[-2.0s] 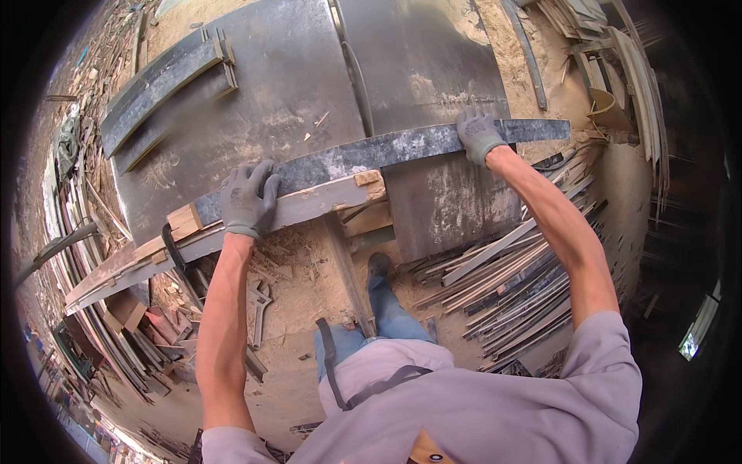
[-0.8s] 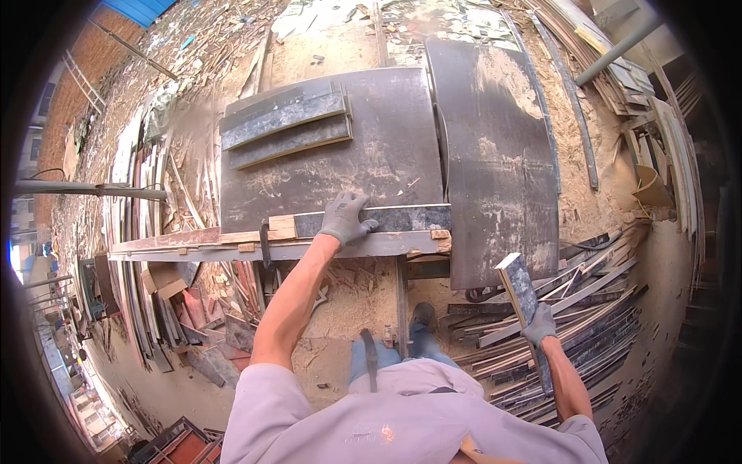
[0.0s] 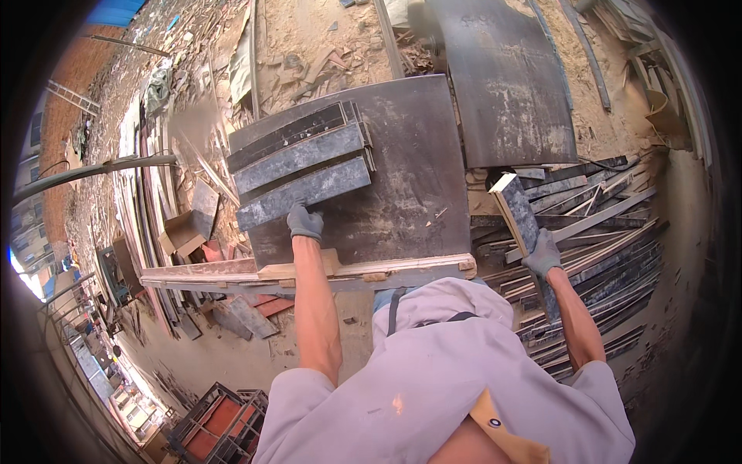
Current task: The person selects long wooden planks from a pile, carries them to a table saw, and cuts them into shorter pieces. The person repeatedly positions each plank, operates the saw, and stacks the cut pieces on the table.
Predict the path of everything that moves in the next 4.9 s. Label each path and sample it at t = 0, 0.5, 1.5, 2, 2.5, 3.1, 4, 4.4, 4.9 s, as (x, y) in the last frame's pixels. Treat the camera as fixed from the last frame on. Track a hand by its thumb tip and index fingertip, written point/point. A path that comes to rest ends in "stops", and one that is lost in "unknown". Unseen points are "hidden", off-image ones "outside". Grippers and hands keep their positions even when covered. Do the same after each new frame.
long dark plank bundle: (530, 238) (477, 239) (433, 253) (441, 250) (441, 235) (441, 245) (452, 255) (442, 242) (448, 259)
left hand: (293, 192)/(298, 192) (384, 221)/(370, 205) (399, 261)/(394, 244) (407, 261)/(405, 245) (406, 258)/(403, 245) (407, 266)/(405, 251) (413, 281)/(407, 273) (400, 261)/(405, 241) (387, 275)/(394, 269)
right hand: (524, 261)/(540, 235) (473, 247)/(471, 225) (520, 248)/(515, 231) (516, 244)/(512, 224) (529, 250)/(524, 226) (536, 256)/(534, 243) (540, 278)/(541, 262) (535, 257)/(530, 230) (543, 275)/(549, 256)

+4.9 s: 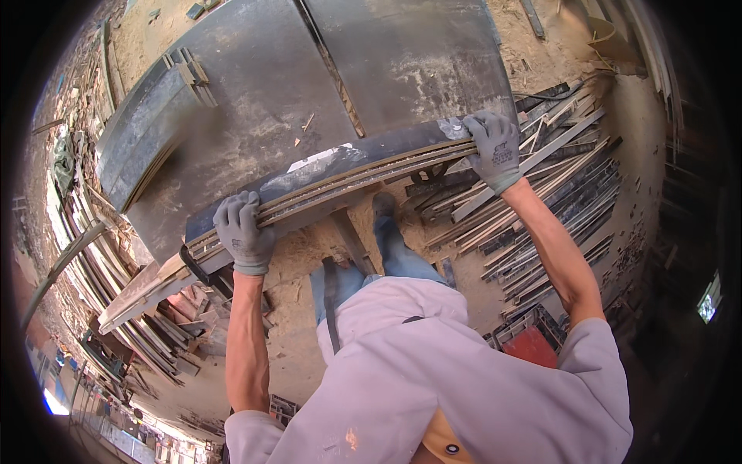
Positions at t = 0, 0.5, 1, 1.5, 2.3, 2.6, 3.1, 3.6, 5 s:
long dark plank bundle: (342, 174) (340, 167) (343, 165) (341, 159) (368, 161) (336, 168) stops
single black plank: hidden hidden hidden hidden (378, 184) (382, 198) (339, 200) (308, 217) (318, 206)
short broken black plank: hidden hidden hidden hidden hidden hidden (412, 180) (397, 176) (348, 250)
left hand: (258, 212)/(257, 198) (265, 204)/(265, 187) (280, 199)/(252, 168) (274, 203)/(258, 169) (261, 240)/(258, 212) (275, 258)/(269, 229) (242, 247)/(221, 241) (228, 246)/(201, 234) (340, 267)/(352, 248)
right hand: (473, 148)/(466, 115) (457, 155)/(454, 118) (459, 126)/(459, 117) (479, 130)/(484, 116) (498, 141)/(501, 115) (498, 152)/(499, 129) (508, 165)/(518, 152) (519, 167)/(527, 150) (418, 280)/(421, 273)

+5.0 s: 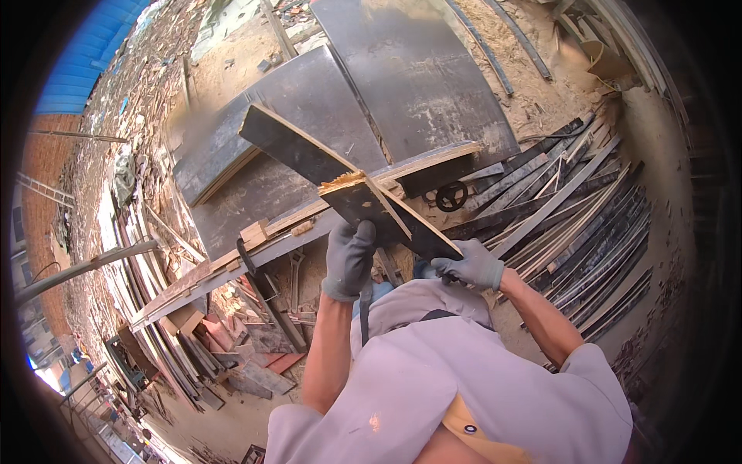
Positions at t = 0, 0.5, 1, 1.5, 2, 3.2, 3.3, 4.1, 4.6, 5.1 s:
single black plank: (348, 186) (367, 177) (326, 232) (322, 247) (324, 248) (319, 257) (315, 258) (356, 211) (325, 244) (358, 261)
short broken black plank: (365, 209) (395, 186) (410, 120) (393, 117) (391, 111) (388, 88) (387, 76) hidden hidden hidden
left hand: (358, 218)/(369, 211) (400, 199)/(405, 187) (317, 236)/(318, 224) (305, 248)/(307, 237) (302, 250)/(305, 239) (298, 256)/(299, 245) (293, 259)/(295, 248) (324, 208)/(316, 190) (299, 224)/(310, 200) (370, 243)/(388, 235)
right hand: (432, 263)/(438, 264) (410, 228)/(419, 187) (420, 124)/(402, 112) (398, 123)/(391, 114) (396, 114)/(389, 108) (391, 99)/(385, 87) (385, 81)/(385, 71) (671, 291)/(667, 280) (437, 257)/(454, 200) (438, 223)/(430, 181)

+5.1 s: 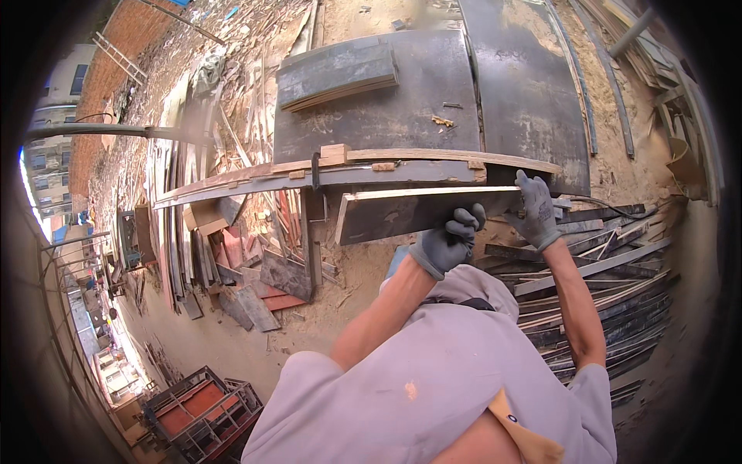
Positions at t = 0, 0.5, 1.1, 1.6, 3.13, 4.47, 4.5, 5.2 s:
long dark plank bundle: (458, 157) (458, 157) (452, 156) (456, 145) (460, 157) (459, 152) (459, 152) (423, 156)
single black plank: (429, 212) (464, 189) (547, 171) (485, 155) (463, 162) (462, 153) (461, 153) hidden
left hand: (451, 196)/(471, 195) (451, 208)/(457, 209) (409, 156)/(416, 146) (394, 132)/(396, 123) (425, 156)/(425, 139) (421, 145)/(418, 137) (421, 145)/(419, 137) (428, 167)/(425, 147)
right hand: (506, 216)/(519, 171) (539, 213)/(540, 180) (589, 241)/(601, 214) (561, 176)/(555, 146) (510, 175)/(505, 146) (513, 168)/(509, 138) (512, 168)/(509, 139) (534, 250)/(547, 239)

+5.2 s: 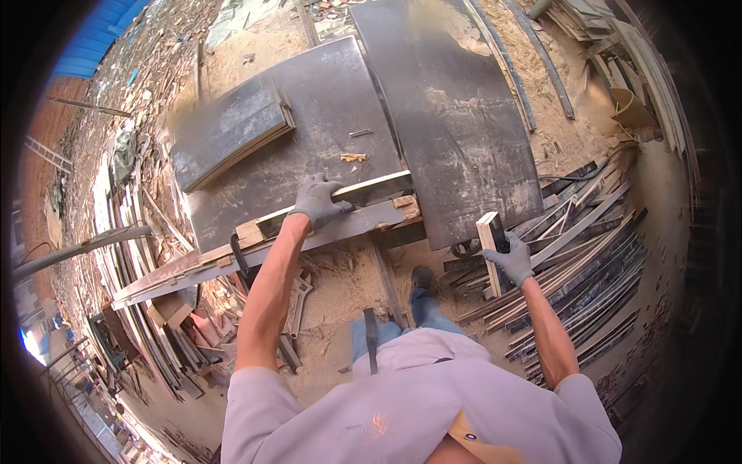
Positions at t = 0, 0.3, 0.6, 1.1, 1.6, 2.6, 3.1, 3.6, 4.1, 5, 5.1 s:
long dark plank bundle: (339, 200) (280, 114) (244, 187) (251, 189) (253, 180) stops
short plank offcut bundle: (494, 253) (501, 246) (489, 203) (427, 160) (378, 160) (369, 198) (360, 212) (374, 208) (380, 206) (386, 198) (390, 194)
left hand: (347, 208)/(339, 187) (289, 134)/(277, 126) (228, 185)/(234, 184) (252, 183)/(258, 204) (335, 136)/(333, 125) (354, 180)/(349, 164) (318, 216)/(320, 206) (335, 212)/(341, 205) (377, 239)/(355, 187) (373, 236)/(365, 190) (376, 234)/(368, 187)
right hand: (484, 253)/(496, 236) (490, 240)/(499, 229) (479, 198)/(487, 189) (415, 149)/(419, 151) (405, 191)/(410, 158) (478, 199)/(476, 202) (459, 196)/(461, 188) (415, 197)/(413, 185) (419, 199)/(415, 187) (442, 238)/(448, 234) (453, 264)/(459, 258)

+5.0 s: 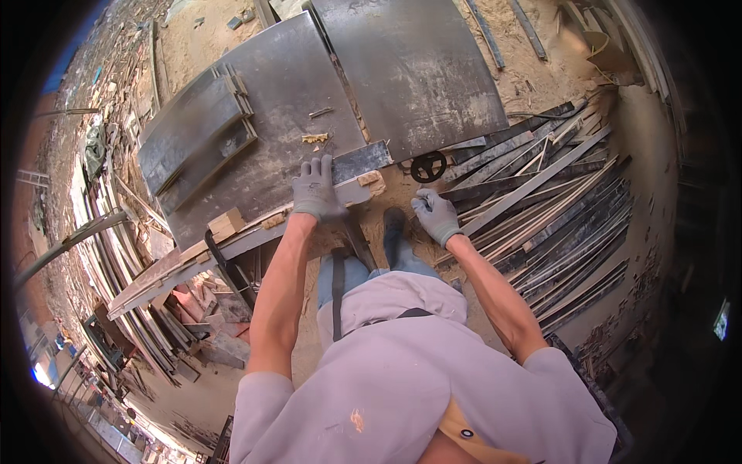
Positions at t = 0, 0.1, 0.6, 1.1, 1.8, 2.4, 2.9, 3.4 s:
short plank offcut bundle: (351, 165) (354, 161) (351, 165) (353, 152) (406, 89) outside (510, 196) (519, 278)
left hand: (341, 206)/(328, 160) (344, 204)/(331, 156) (344, 210)/(328, 158) (350, 196)/(328, 142) (350, 166)/(335, 134) (333, 130)/(331, 119) (304, 40)/(290, 39) (534, 241)/(549, 198)
right hand: (413, 201)/(419, 195) (427, 226)/(433, 219) (449, 284)/(453, 277) (472, 300)/(477, 290) (421, 97)/(423, 77) outside (529, 215)/(522, 206) (526, 289)/(518, 280)

